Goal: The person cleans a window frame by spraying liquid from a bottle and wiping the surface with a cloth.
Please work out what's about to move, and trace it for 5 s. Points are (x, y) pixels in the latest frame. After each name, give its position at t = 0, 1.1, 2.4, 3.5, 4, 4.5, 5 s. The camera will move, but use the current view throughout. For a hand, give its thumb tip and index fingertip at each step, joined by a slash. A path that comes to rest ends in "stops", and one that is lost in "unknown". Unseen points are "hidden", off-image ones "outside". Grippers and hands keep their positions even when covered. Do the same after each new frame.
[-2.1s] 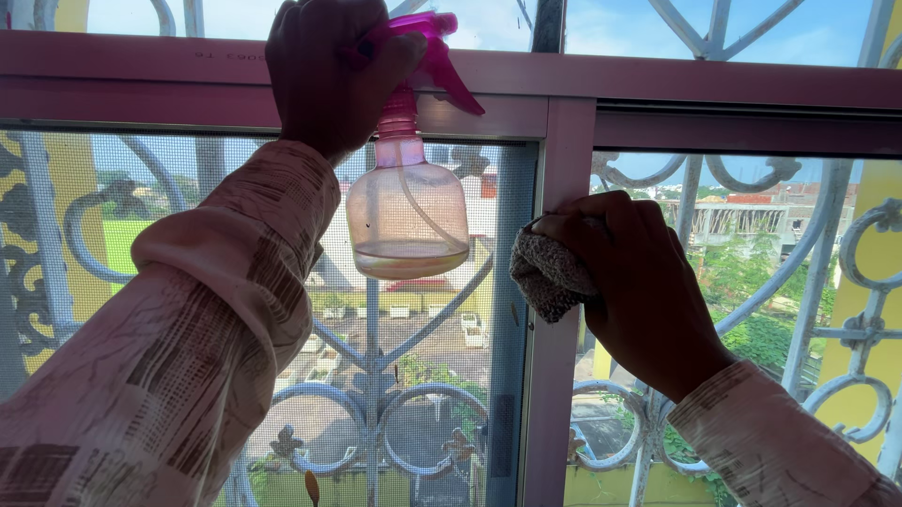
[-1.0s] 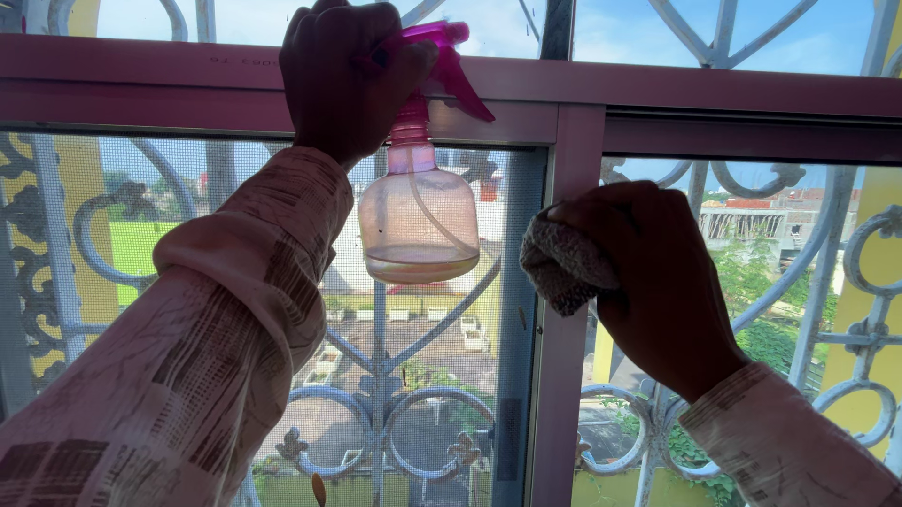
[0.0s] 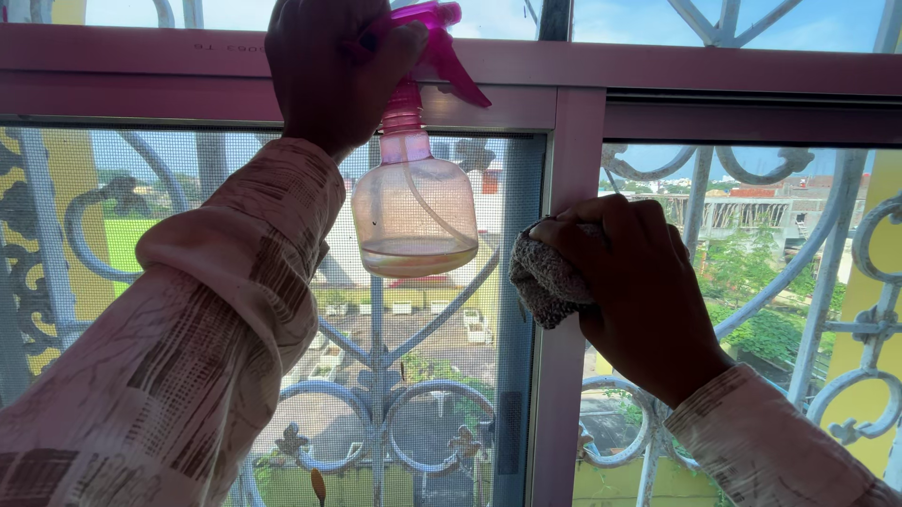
pink spray bottle: (413, 163) (416, 164) (421, 335) (409, 425) (406, 434) (394, 444) (388, 450)
gray cleaning cloth: (550, 276) (555, 281) (568, 296) (572, 338) (583, 275) (559, 285) (564, 303)
left hand: (415, 29)/(374, 44) (411, 28)/(371, 35) (361, 216)/(382, 231) (393, 406)/(393, 339) (413, 430)/(396, 353) (396, 430)/(384, 366) (373, 449)/(398, 377)
right hand: (578, 296)/(541, 234) (569, 313)/(561, 253) (573, 337)/(580, 265) (582, 367)/(577, 311) (588, 294)/(617, 248) (568, 309)/(580, 251) (572, 334)/(584, 277)

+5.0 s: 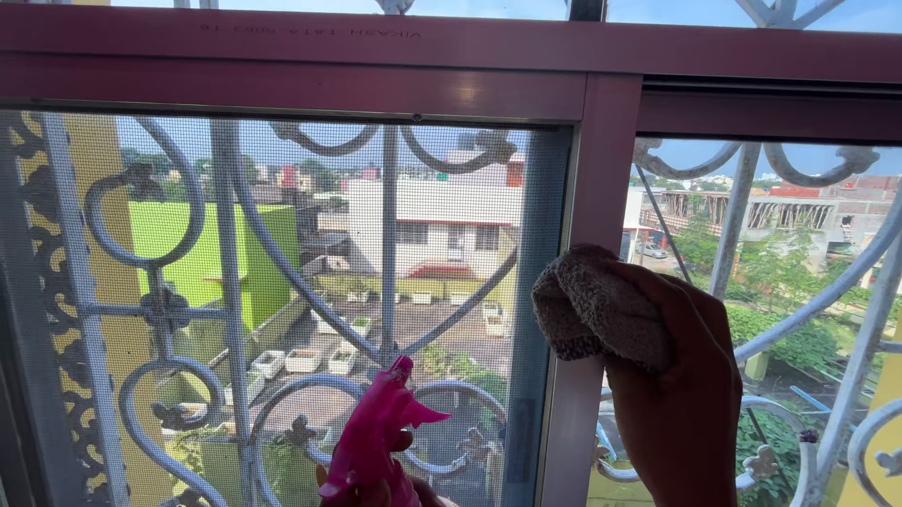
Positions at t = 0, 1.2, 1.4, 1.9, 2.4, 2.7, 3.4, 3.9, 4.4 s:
pink spray bottle: (386, 462) (401, 465) (404, 465) (401, 470) (405, 473) (405, 475) (391, 485) (404, 490) (401, 490)
gray cleaning cloth: (598, 306) (625, 324) (607, 310) (597, 324) (591, 348) (586, 360) (594, 339) (579, 344) (572, 355)
left hand: (369, 461)/(402, 380) (404, 464)/(432, 395) (407, 461)/(434, 397) (404, 464)/(431, 405) (415, 466)/(424, 409) (372, 483)/(425, 404) (332, 493)/(406, 387) (346, 481)/(407, 394) (341, 460)/(400, 406)
right hand: (606, 343)/(624, 275) (623, 363)/(664, 292) (617, 337)/(640, 275) (607, 359)/(625, 292) (602, 379)/(618, 317) (596, 388)/(611, 328) (601, 365)/(623, 307) (590, 363)/(603, 311) (583, 376)/(594, 325)

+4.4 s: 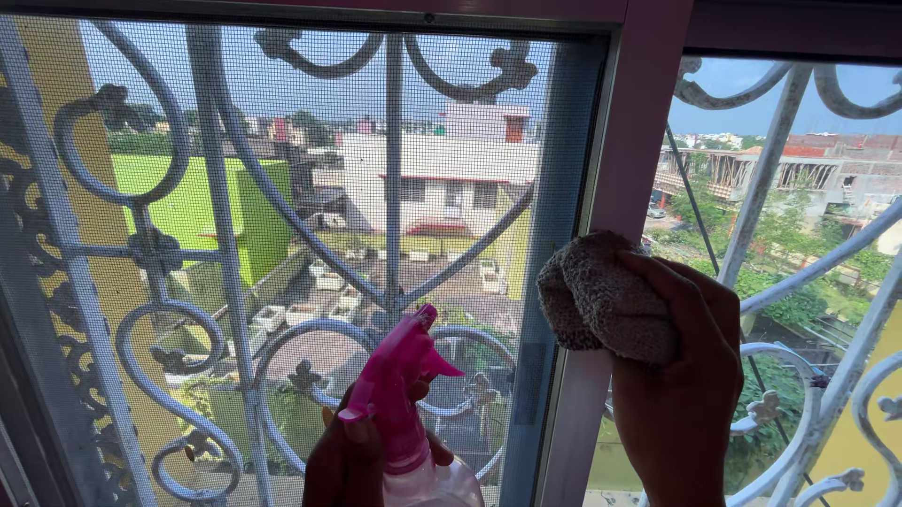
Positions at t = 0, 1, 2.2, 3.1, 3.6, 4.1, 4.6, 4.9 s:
pink spray bottle: (409, 431) (412, 432) (426, 436) (458, 362) (460, 346) (480, 316) (475, 336) (469, 325)
gray cleaning cloth: (603, 296) (599, 316) (594, 284) (589, 308) (620, 293) (599, 278) (592, 291) (628, 233)
left hand: (348, 401)/(406, 351) (349, 407)/(412, 342) (387, 368)/(433, 330) (413, 280)/(460, 277) (415, 267)/(457, 275) (424, 240)/(461, 256) (428, 264)/(460, 246) (443, 282)/(461, 251)
right hand: (614, 319)/(631, 263) (611, 340)/(624, 282) (608, 294)/(616, 260) (596, 321)/(612, 280) (618, 331)/(659, 268) (604, 298)/(627, 247) (597, 314)/(618, 260) (636, 250)/(673, 205)

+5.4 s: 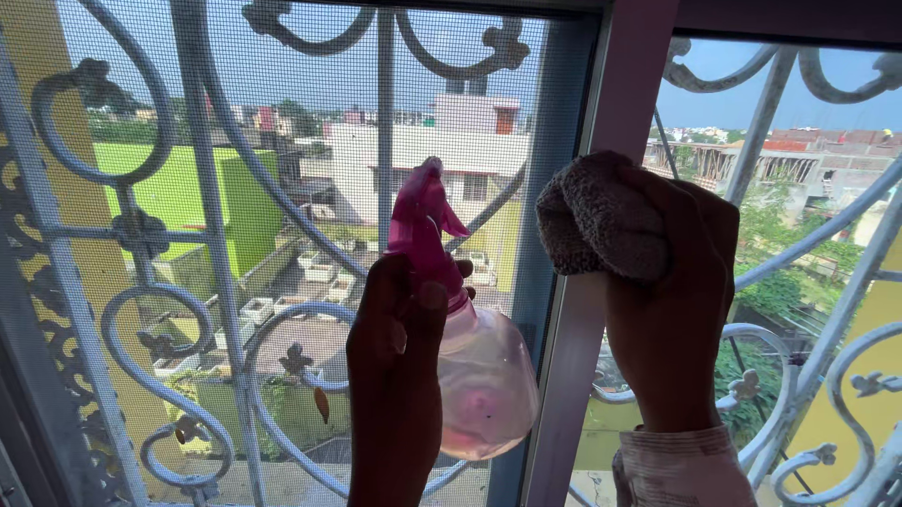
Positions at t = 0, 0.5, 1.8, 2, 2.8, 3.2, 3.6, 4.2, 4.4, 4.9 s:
pink spray bottle: (459, 321) (465, 304) (472, 334) (470, 329) (469, 328) (470, 332) stops
gray cleaning cloth: (599, 217) (593, 243) (603, 284) (589, 282) (581, 302) (582, 310) (579, 316) (581, 323) (577, 326) (571, 332)
left hand: (433, 278)/(444, 255) (434, 261)/(451, 237) (455, 288)/(458, 263) (450, 290)/(449, 261) (460, 301)/(460, 272) (459, 297)/(459, 269) (469, 303)/(468, 274) (448, 309)/(457, 279) (456, 309)/(467, 288) (461, 311)/(471, 297)
right hand: (616, 231)/(626, 173) (610, 257)/(621, 202) (609, 306)/(634, 248) (599, 302)/(617, 245) (590, 318)/(609, 263) (592, 329)/(610, 268) (594, 326)/(608, 271) (599, 342)/(607, 280) (596, 343)/(603, 284) (580, 344)/(596, 291)

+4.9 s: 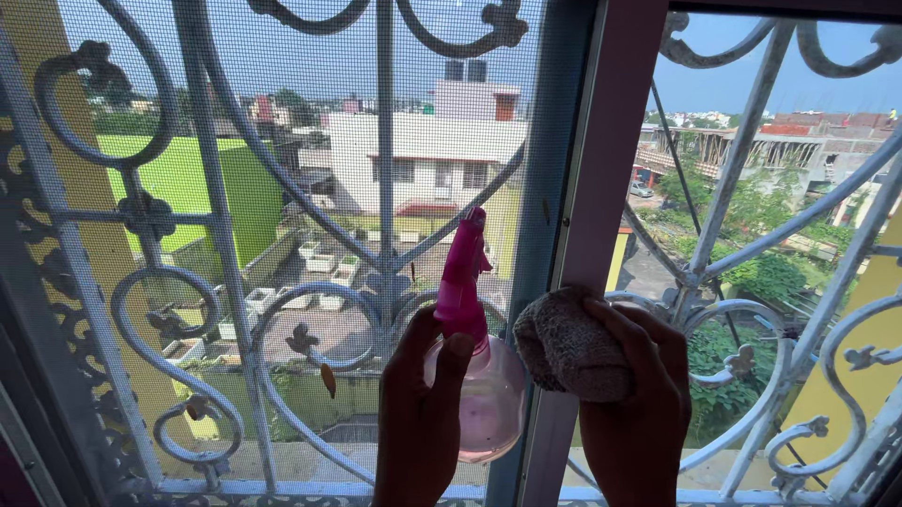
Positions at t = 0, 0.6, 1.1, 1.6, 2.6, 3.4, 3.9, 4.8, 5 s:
pink spray bottle: (476, 349) (466, 339) (462, 345) (459, 349) (460, 344) (454, 355) stops
gray cleaning cloth: (571, 345) (571, 356) (566, 359) (573, 354) (568, 373) (584, 355) (570, 374) (588, 358) (572, 359)
left hand: (463, 328)/(471, 311) (448, 321)/(466, 302) (429, 315)/(454, 315) (435, 327)/(454, 310) (421, 321)/(450, 294) (414, 326)/(439, 312) (424, 331)/(440, 306) (437, 332)/(442, 310) (450, 339)/(439, 310)
right hand: (579, 356)/(596, 305) (582, 364)/(592, 317) (580, 369)/(589, 317) (589, 359)/(595, 311) (571, 376)/(585, 328) (597, 359)/(610, 314) (571, 379)/(590, 331) (596, 362)/(614, 324) (590, 368)/(596, 322)

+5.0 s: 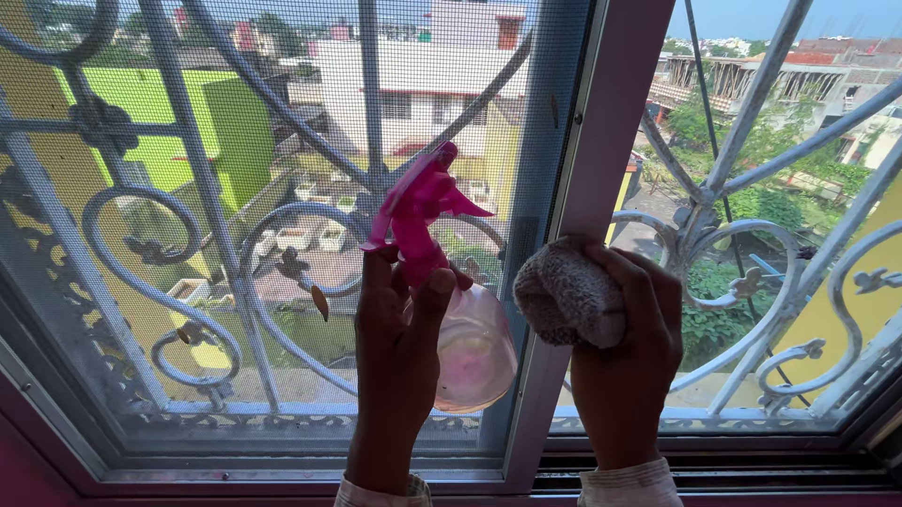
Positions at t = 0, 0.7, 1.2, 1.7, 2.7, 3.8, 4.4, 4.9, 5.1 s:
pink spray bottle: (450, 289) (447, 292) (448, 294) (445, 293) (443, 318) (436, 333) stops
gray cleaning cloth: (569, 293) (559, 318) (571, 312) (559, 305) (560, 320) (557, 334) (587, 327) (559, 334) (554, 344)
left hand: (442, 272)/(431, 244) (443, 275)/(433, 243) (442, 275)/(438, 251) (450, 277)/(439, 238) (443, 295)/(446, 282) (447, 307)/(447, 293) (453, 313)/(446, 298) (446, 317)/(444, 303) (441, 314)/(442, 303)
right hand: (587, 302)/(595, 253) (561, 326)/(581, 284) (572, 313)/(592, 271) (551, 307)/(580, 267) (570, 327)/(576, 282) (570, 342)/(573, 302) (591, 340)/(608, 299) (576, 355)/(582, 302) (566, 362)/(582, 315)

